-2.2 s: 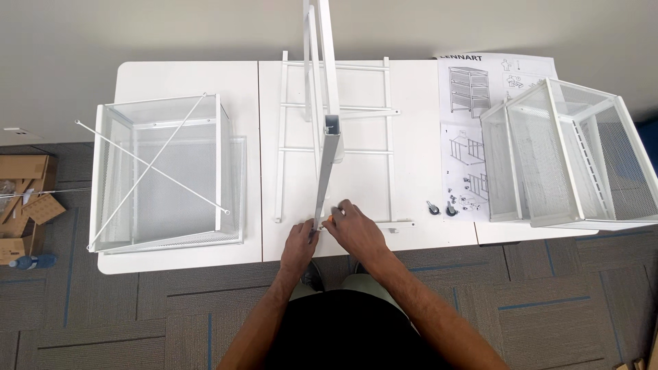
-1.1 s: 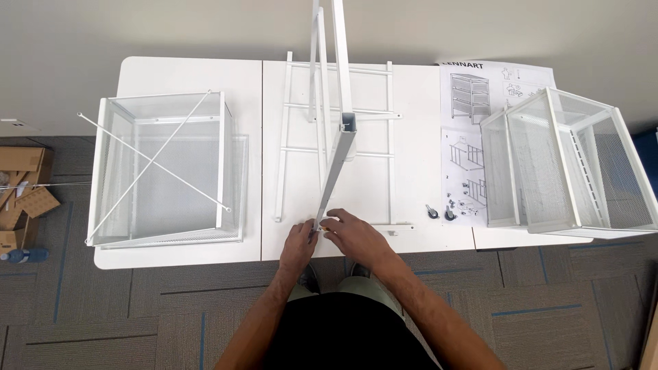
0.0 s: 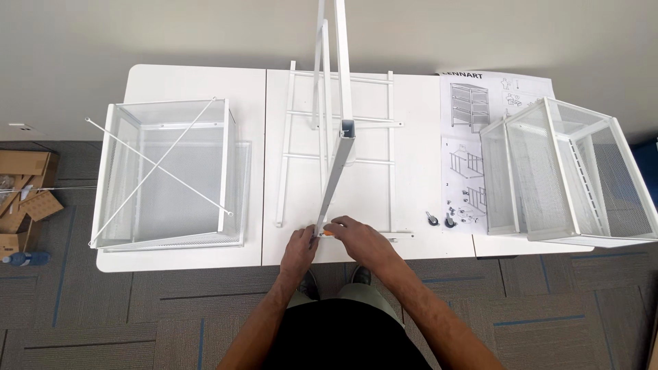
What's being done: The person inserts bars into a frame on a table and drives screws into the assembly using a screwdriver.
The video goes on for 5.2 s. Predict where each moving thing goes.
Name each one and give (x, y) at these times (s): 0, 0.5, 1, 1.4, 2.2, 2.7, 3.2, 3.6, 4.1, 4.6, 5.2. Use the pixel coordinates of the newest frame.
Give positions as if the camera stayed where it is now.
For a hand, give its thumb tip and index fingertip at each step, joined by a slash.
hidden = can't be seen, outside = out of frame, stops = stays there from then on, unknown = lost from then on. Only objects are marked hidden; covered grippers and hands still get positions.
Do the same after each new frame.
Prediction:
orange-handled screwdriver: (328, 232) (325, 224) (408, 204) (457, 196) hidden hidden (464, 178) stops
white metal frame with attached bars: (333, 100) (333, 99) (316, 105) (311, 115) (303, 120) (283, 112) (310, 80) (364, 82) (396, 105) (388, 103) (394, 100)
left hand: (317, 239)/(314, 226) (317, 239)/(314, 227) (320, 238)/(312, 232) (318, 232)/(312, 229) (317, 229)/(308, 228) (306, 229)/(304, 229) (288, 199)/(288, 196) (290, 168)/(288, 168) (301, 163)/(300, 162) (305, 168)/(298, 156) (415, 210)/(414, 206)
right hand: (339, 234)/(328, 229) (326, 232)/(333, 220) (410, 217)/(413, 219) (447, 211)/(456, 204) (414, 137)/(412, 124) (400, 130)/(400, 125) (430, 151)/(433, 148) (430, 227)/(431, 223) (418, 249)/(422, 246) (421, 238)/(425, 240) (457, 185)/(461, 185)

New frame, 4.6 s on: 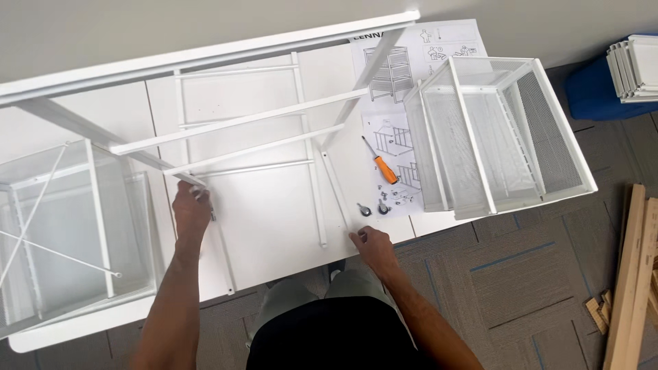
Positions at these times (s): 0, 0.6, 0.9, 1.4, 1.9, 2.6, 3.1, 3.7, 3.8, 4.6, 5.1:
orange-handled screwdriver: (381, 164) (385, 157) (413, 173) (413, 195) (395, 202) (388, 192) (365, 159) (349, 150) (348, 150) (344, 151) (343, 143)
small metal screw: hidden hidden hidden (369, 182) (353, 190) (346, 177) (335, 155) (327, 153) stops
left hand: (210, 193)/(200, 180) (347, 204)/(346, 198) (378, 192)/(377, 185) (366, 185)/(368, 182) (349, 189)/(354, 186) (341, 185)/(338, 168) (339, 200)/(335, 188) stops
right hand: (354, 235)/(361, 234) (385, 168)/(390, 165) (408, 183)/(412, 176) (408, 203)/(410, 194) (393, 209)/(394, 199) (392, 198)/(392, 188) (363, 163)/(365, 155) (348, 156)/(348, 147) (348, 155)/(348, 147) (346, 156)/(343, 148) (336, 150)/(342, 143)

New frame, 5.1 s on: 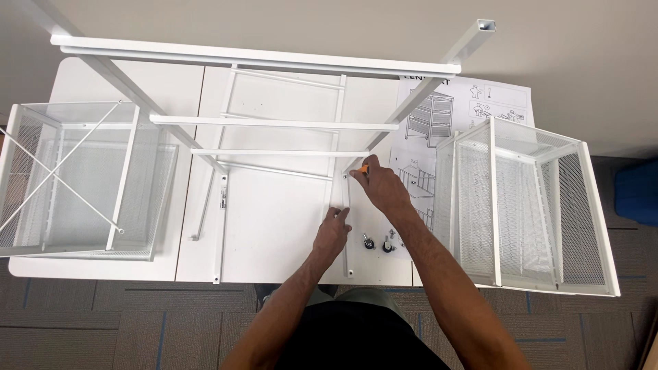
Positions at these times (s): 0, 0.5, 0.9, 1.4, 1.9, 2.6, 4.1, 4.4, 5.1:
left hand: (348, 226)/(346, 210) (348, 226)/(347, 210) (347, 227)/(347, 210) (347, 227)/(346, 210) (347, 216)/(343, 202) (353, 185)/(351, 176) (353, 214)/(339, 193) (350, 215)/(339, 193) (354, 191)/(341, 177)
right hand: (355, 175)/(364, 170) (362, 172)/(366, 166) (361, 175)/(366, 170) (364, 180)/(364, 167) (357, 168)/(379, 182) (360, 186)/(361, 176) (371, 180)/(360, 174) (372, 177)/(363, 169) (355, 168)/(377, 185)

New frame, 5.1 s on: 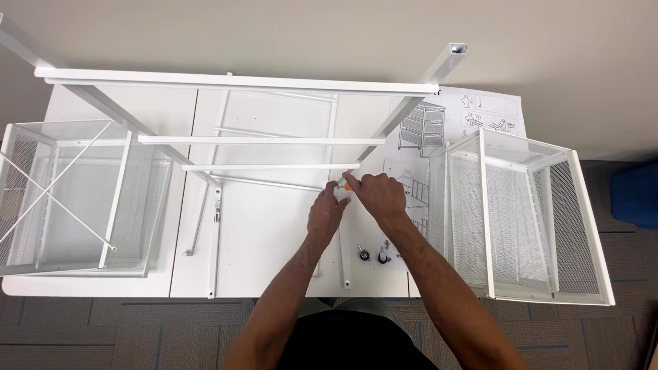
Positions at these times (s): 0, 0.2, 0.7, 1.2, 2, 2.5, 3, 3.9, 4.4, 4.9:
left hand: (349, 202)/(335, 188) (349, 193)/(345, 184) (341, 211)/(334, 196) (341, 219)/(335, 208) stops
right hand: (348, 179)/(371, 196) (347, 181)/(369, 194) (356, 188)/(355, 179) (353, 182)/(371, 184) (347, 181)/(369, 192) (351, 186)/(350, 180) (346, 185)/(368, 194) (347, 182)/(369, 191) (356, 191)/(356, 179) (352, 185)/(357, 176)

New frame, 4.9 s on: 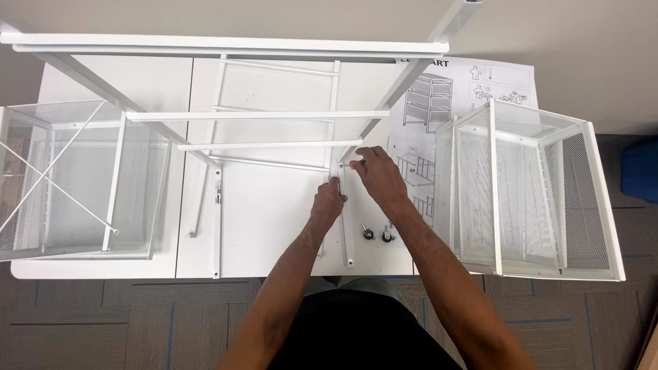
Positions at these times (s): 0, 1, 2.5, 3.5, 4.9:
orange-handled screwdriver: (355, 164) (357, 161) (357, 158) (354, 167) (427, 256)
left hand: (344, 197)/(337, 184) (344, 198)/(337, 183) (346, 203)/(342, 184) (346, 204)/(341, 185) (380, 224)/(387, 223)
right hand: (355, 163)/(360, 154) (362, 164)/(359, 152) (352, 159)/(359, 153) (355, 172)/(356, 157) (433, 266)/(432, 260)

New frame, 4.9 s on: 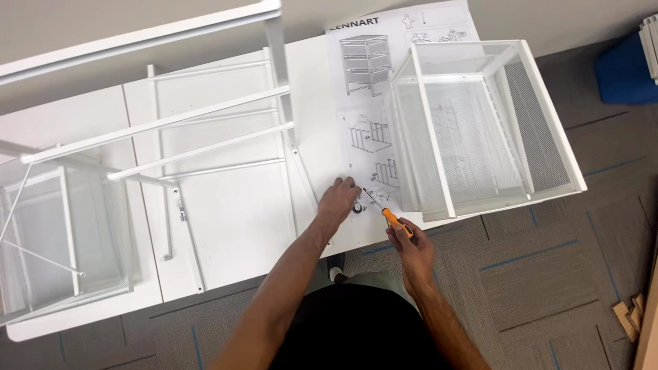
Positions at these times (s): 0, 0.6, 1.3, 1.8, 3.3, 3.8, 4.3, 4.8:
orange-handled screwdriver: (391, 217) (379, 216) (326, 238) (353, 197) (358, 160) stops
white metal frame with attached bars: (164, 123) (164, 123) (164, 123) (164, 123) (208, 101) (211, 88) (236, 87) (238, 82)
white ladder-like side frame: (221, 154) (221, 154) (221, 154) (221, 154) (234, 153) (210, 148) (140, 146) (70, 164)
small metal screw: hidden (323, 192) (261, 234) hidden hidden hidden hidden hidden
left hand: (350, 198)/(357, 194) (332, 192)/(334, 187) (261, 235)/(262, 233) (307, 199)/(310, 193) (173, 225)/(165, 219) (137, 215)/(155, 221) (70, 242)/(96, 245) (9, 288)/(44, 284)
right hand: (398, 225)/(400, 219) (387, 221)/(387, 216) (328, 251)/(341, 242) (351, 211)/(362, 200) (298, 96)/(287, 106) (299, 88)/(290, 102) (307, 92)/(298, 104) (287, 98)/(289, 93)

